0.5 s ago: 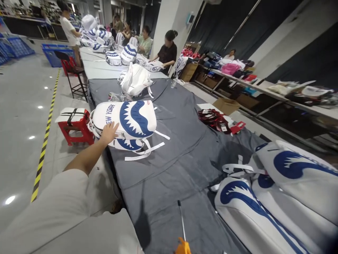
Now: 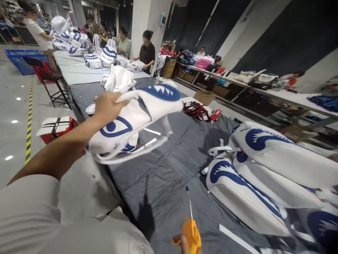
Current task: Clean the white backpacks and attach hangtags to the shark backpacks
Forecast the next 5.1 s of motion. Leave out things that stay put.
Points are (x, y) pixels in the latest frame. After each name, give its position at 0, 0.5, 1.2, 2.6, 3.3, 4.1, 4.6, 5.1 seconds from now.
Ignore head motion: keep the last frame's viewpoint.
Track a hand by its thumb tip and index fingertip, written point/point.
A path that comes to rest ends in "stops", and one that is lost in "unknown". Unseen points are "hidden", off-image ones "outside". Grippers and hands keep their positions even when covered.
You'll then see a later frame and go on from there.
orange air blow gun: hidden outside (201, 199) hidden (248, 232) outside (165, 230) (172, 225)
white shark backpack: (135, 119) (162, 185) (161, 179) (159, 173) (169, 175) stops

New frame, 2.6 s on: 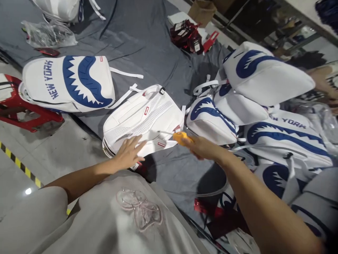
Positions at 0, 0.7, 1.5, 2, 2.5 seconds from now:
orange air blow gun: hidden (218, 150) (164, 175) (152, 164) (158, 159)
white shark backpack: (143, 123) (153, 123) stops
left hand: (141, 151)/(144, 139) (161, 146)/(160, 136) (125, 123)/(127, 125) (129, 123)/(139, 130) (129, 122)/(141, 129)

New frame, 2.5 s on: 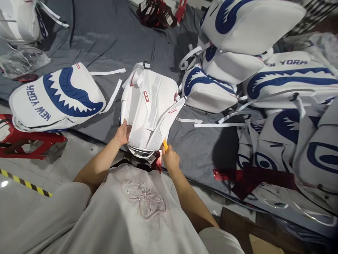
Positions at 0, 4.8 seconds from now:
orange air blow gun: (165, 145) (172, 142)
white shark backpack: (149, 111) (180, 125)
left hand: (125, 119)/(139, 122) (188, 126)/(176, 126)
right hand: (163, 147)/(166, 149) (170, 144)/(171, 141)

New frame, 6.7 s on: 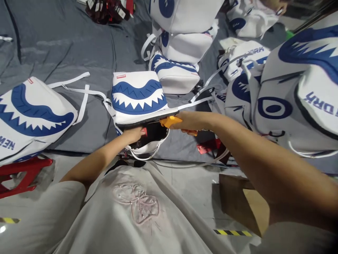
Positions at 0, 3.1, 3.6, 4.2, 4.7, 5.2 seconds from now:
orange air blow gun: (172, 122) hidden hidden (130, 139) (56, 123) (29, 105)
white shark backpack: (140, 109) (127, 80) stops
white shark backpack: (32, 119) (7, 138) outside (41, 133) (22, 130) outside

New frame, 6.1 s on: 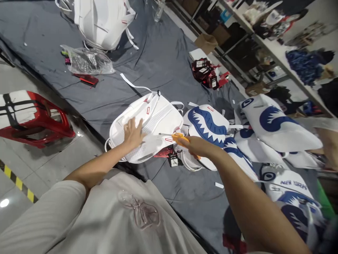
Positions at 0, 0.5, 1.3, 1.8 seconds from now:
orange air blow gun: (180, 138) (198, 166) (170, 182) (158, 172)
white shark backpack: (145, 128) (154, 130) (159, 131) (160, 131)
left hand: (146, 135)/(143, 121) (155, 140)/(155, 143) (133, 130)/(133, 134) (139, 129)/(144, 135)
right hand: (179, 133)/(185, 144) (198, 164)/(197, 175) (170, 186)/(170, 189) (159, 175)/(161, 174)

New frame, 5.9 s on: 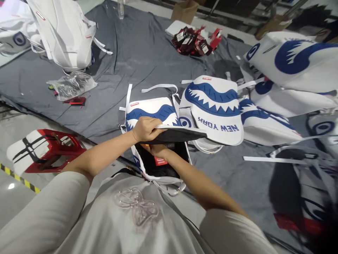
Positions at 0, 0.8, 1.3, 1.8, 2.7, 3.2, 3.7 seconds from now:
orange air blow gun: hidden (163, 175) (176, 151) (165, 159) (215, 177) (199, 155) (264, 161)
white shark backpack: (154, 138) (152, 129) (166, 130) (166, 133) (164, 131) (160, 140) (189, 128)
left hand: (166, 130)/(161, 131) (163, 123)/(158, 124) (158, 122)/(154, 124) (159, 125)/(155, 126) (160, 147)/(158, 145) (147, 143)/(147, 144) (165, 128)/(152, 118)
right hand: (145, 147)/(148, 148) (166, 178)/(171, 183) (171, 153)/(173, 154) (165, 160)/(168, 159) (209, 179)/(210, 185) (190, 149)/(189, 152) (248, 163)/(251, 145)

